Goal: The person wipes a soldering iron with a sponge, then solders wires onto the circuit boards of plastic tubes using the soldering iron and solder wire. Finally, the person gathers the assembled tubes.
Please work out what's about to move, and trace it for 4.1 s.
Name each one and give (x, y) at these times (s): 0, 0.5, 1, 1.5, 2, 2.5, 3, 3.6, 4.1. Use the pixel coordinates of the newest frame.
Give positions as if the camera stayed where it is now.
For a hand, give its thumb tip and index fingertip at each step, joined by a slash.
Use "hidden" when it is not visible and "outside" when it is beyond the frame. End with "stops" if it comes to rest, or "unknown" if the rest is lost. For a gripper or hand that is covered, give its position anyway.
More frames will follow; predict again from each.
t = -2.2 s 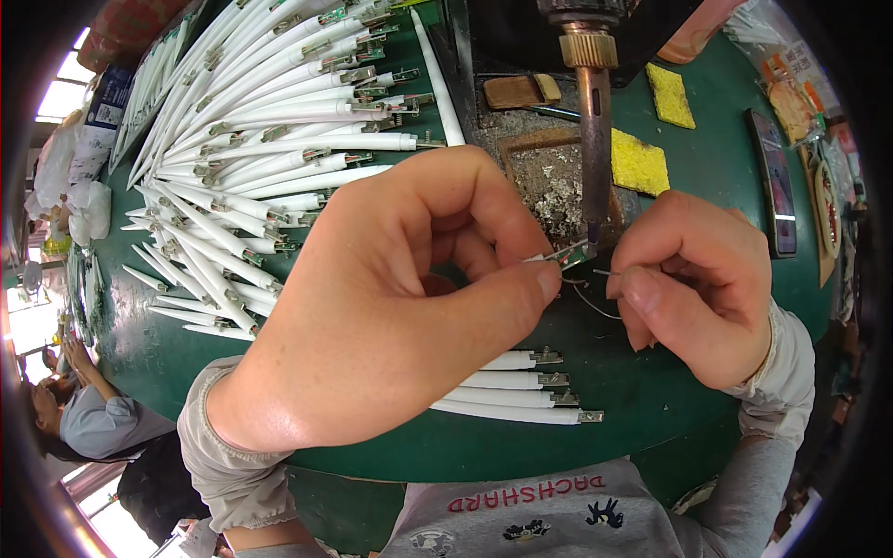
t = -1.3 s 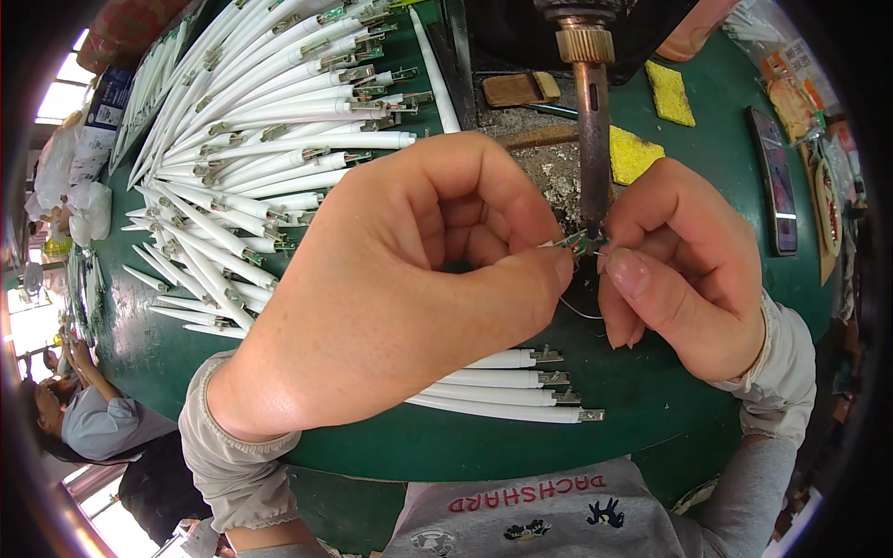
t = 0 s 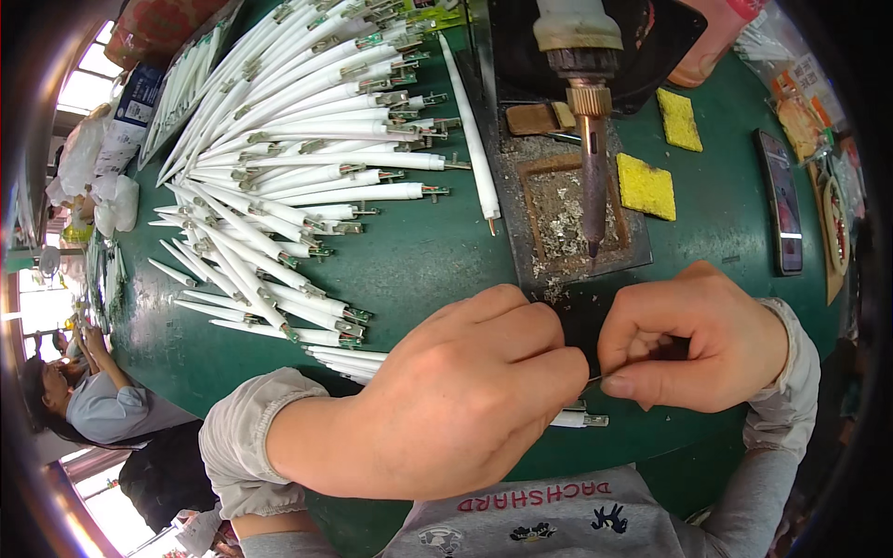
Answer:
thin solder wire: (596, 378) (596, 361) (637, 360) (639, 356) (622, 444) (622, 445) (607, 384) (623, 284) (631, 281)
white tube with circuit board: (349, 194) (447, 262) (582, 360) (509, 371) (520, 369) (516, 364) (548, 295) (565, 260) (568, 261)
left hand: (541, 400)/(563, 378) (404, 206)/(403, 190) (501, 384)/(520, 365) (533, 394)/(546, 367) (530, 399)/(537, 365) (527, 392)/(541, 358) (549, 321)/(530, 304) (554, 268)/(530, 258) (568, 271)/(542, 255)
right hand: (615, 385)/(641, 371) (624, 369)/(636, 351) (618, 389)/(621, 358) (617, 382)/(619, 362) (615, 372)/(607, 362) (621, 394)/(600, 358) (632, 376)/(634, 354) (639, 313)/(682, 329) (645, 308)/(685, 326)

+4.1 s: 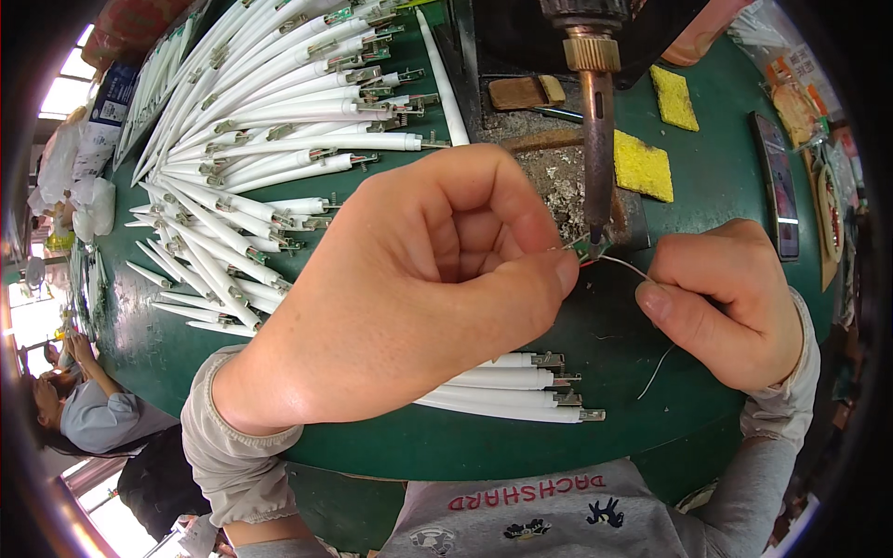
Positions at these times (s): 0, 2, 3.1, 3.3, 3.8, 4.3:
thin solder wire: (631, 268) (577, 378) (661, 287) (664, 284) (661, 286) (643, 279)
white tube with circuit board: (569, 250) (571, 260) (571, 330) (572, 342) (566, 348) (509, 356)
left hand: (565, 259)/(535, 241) (548, 274)/(538, 264) (559, 356)/(555, 331) (560, 366)/(557, 346) (555, 376)/(562, 353) (539, 368)/(541, 342)
right hand: (648, 298)/(688, 316) (601, 367)/(626, 331) (633, 362)/(624, 344) (622, 356)/(617, 354) (623, 353)/(630, 363) (606, 354)/(621, 327)

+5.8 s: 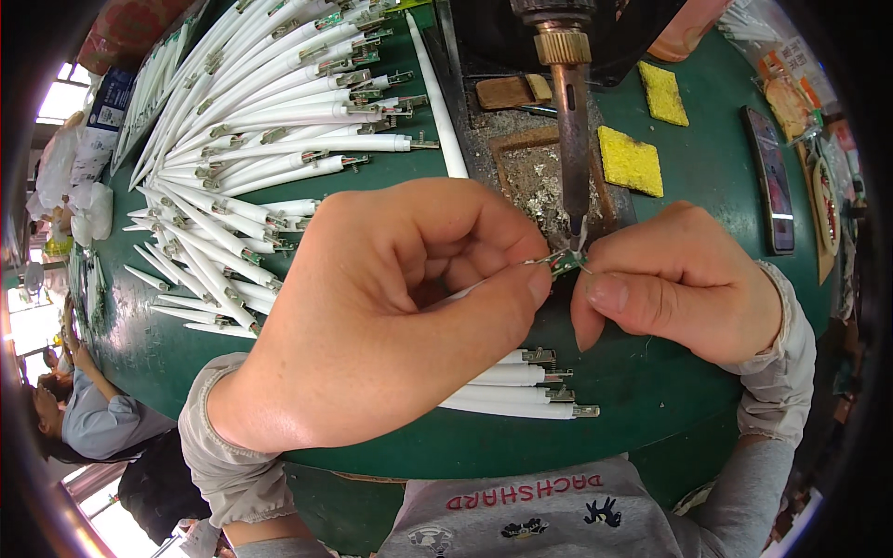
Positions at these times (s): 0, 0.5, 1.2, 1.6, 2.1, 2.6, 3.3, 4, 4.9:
thin solder wire: (586, 271) (581, 273) (576, 275) hidden hidden hidden hidden (581, 253) (671, 377)
white tube with circuit board: (474, 289) (494, 353) hidden hidden hidden hidden hidden hidden hidden
white tube with circuit board: (292, 173) (292, 173) (272, 240) (260, 301) (491, 343) (495, 335) (534, 273) (550, 235) (561, 284)
left hand: (532, 287)/(527, 263) (530, 351)/(534, 326) (316, 182)/(323, 162) (491, 342)/(514, 325) (513, 365)/(516, 322) (517, 356)/(522, 319) (526, 311)/(516, 272) (538, 259)/(514, 225) (535, 304)/(535, 271)
right hand: (594, 297)/(595, 334) (623, 273)/(620, 324) (602, 293)/(610, 294) (597, 345)/(595, 318) (601, 344)/(595, 314) (592, 329)/(593, 321) (618, 354)/(620, 336) (593, 271)/(590, 311) (601, 310)/(612, 302)

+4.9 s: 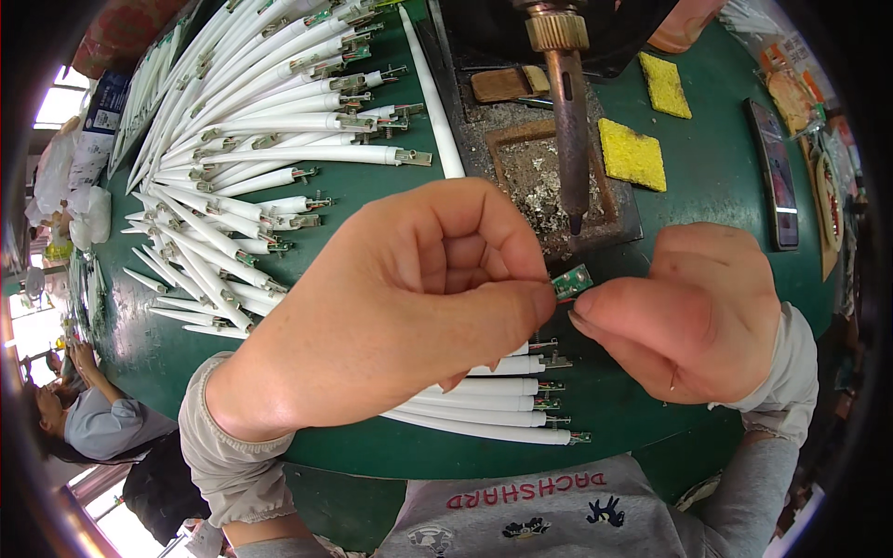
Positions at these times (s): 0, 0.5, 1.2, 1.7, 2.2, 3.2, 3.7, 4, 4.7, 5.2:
thin solder wire: (673, 379) (666, 403) (626, 332) (591, 281) (595, 254) (577, 269) (579, 276) (594, 282) (631, 299) (623, 288)
white tube with circuit board: (555, 287) (554, 301) (480, 321) (469, 289) (470, 293) hidden hidden hidden hidden hidden
white tube with circuit board: hidden hidden hidden hidden hidden hidden hidden (243, 296) (476, 338) (474, 335)
left hand: (532, 304)/(532, 270) (544, 323)/(543, 284) (519, 330)/(512, 303) (531, 296)/(513, 271) (525, 295)/(512, 264) (536, 381)/(551, 359) (319, 141)/(330, 113) (455, 330)/(486, 288) (511, 355)/(511, 322) (519, 348)/(525, 319)
right hand: (601, 309)/(611, 302) (615, 314)/(611, 300) (604, 325)/(615, 277) (616, 311)/(638, 303) (614, 283)/(624, 278) (598, 285)/(610, 278) (596, 303)/(609, 290) (599, 359)/(606, 322) (595, 341)/(596, 310) (592, 340)/(597, 309)

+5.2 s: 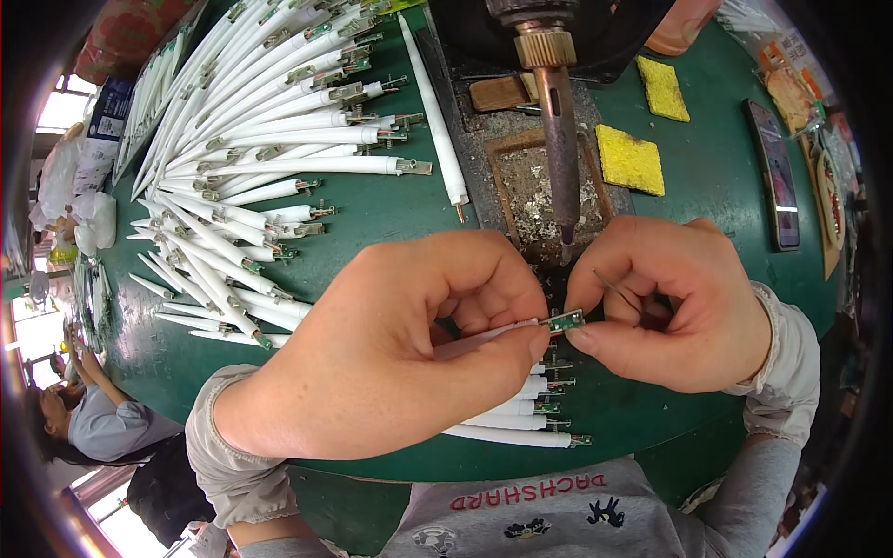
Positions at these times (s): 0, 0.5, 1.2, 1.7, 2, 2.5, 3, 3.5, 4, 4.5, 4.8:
thin solder wire: (621, 293) (622, 340) (615, 334) (664, 357) (658, 353) (648, 348) (578, 292) (593, 258) (597, 265) (599, 239) (591, 256)
white tube with circuit board: (474, 340) (531, 254) (538, 250) (550, 291) (559, 312) (493, 329) (531, 272) (470, 297) (464, 303) (492, 343) (531, 370)
left hand: (518, 354)/(524, 325) (529, 276)/(513, 262) (533, 267)/(528, 242) (528, 302)/(527, 283) (538, 326)/(537, 310) (525, 350)/(531, 316) (530, 300)/(521, 278) (517, 293)/(518, 259) (521, 305)/(514, 286) (510, 344)/(513, 318) (504, 370)/(517, 337)
right hand: (591, 345)/(595, 314) (614, 275)/(609, 288) (595, 279)/(588, 299) (593, 301)/(608, 299) (615, 336)/(605, 326) (577, 315)/(598, 301) (599, 324)/(610, 281) (613, 284)/(642, 250) (615, 286)/(643, 254) (618, 247)/(636, 242) (613, 266)/(636, 258)

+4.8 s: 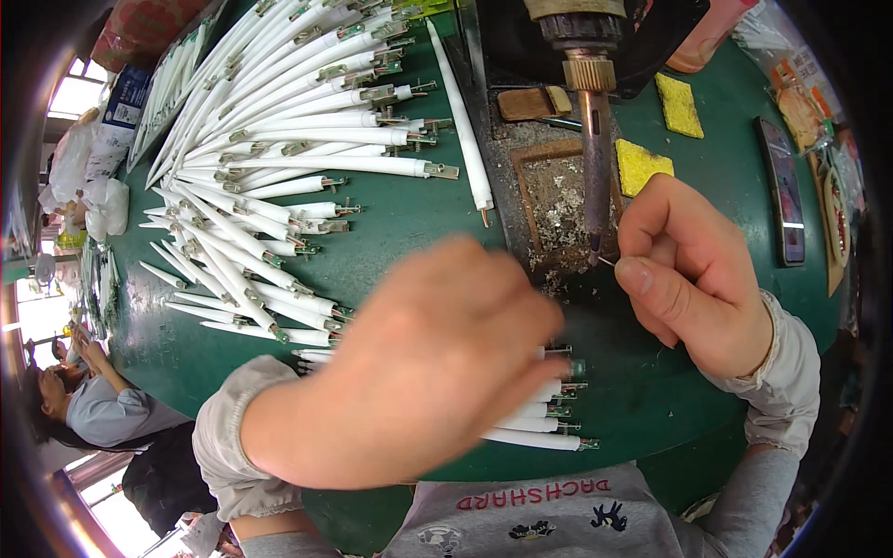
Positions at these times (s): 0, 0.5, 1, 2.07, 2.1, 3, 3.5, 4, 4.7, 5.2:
thin solder wire: (607, 261) (617, 281) (621, 284) (625, 275) (625, 277) hidden hidden (593, 268) (607, 253) (672, 378)
white tube with circuit board: (547, 367) (487, 362) stops
white tube with circuit board: (343, 163) (427, 230) (540, 326) (502, 334) (502, 334) (560, 288) (557, 275) (562, 258) (553, 246) (572, 293)
left hand: (519, 368)/(534, 336) (446, 242)/(461, 212) (492, 332)/(521, 303) (539, 348)/(536, 316) (539, 348)/(536, 316) (544, 312)/(537, 287) (548, 289)/(536, 270) (553, 277)/(536, 259) (548, 254)/(530, 241) (558, 300)/(543, 287)
right hand: (628, 270)/(648, 265) (601, 318)/(608, 289) (602, 329)/(603, 301) (605, 334)/(605, 297) (605, 334)/(605, 298) (610, 322)/(607, 288) (609, 316)/(595, 277) (624, 285)/(620, 279) (624, 278)/(624, 258) (607, 314)/(613, 298)

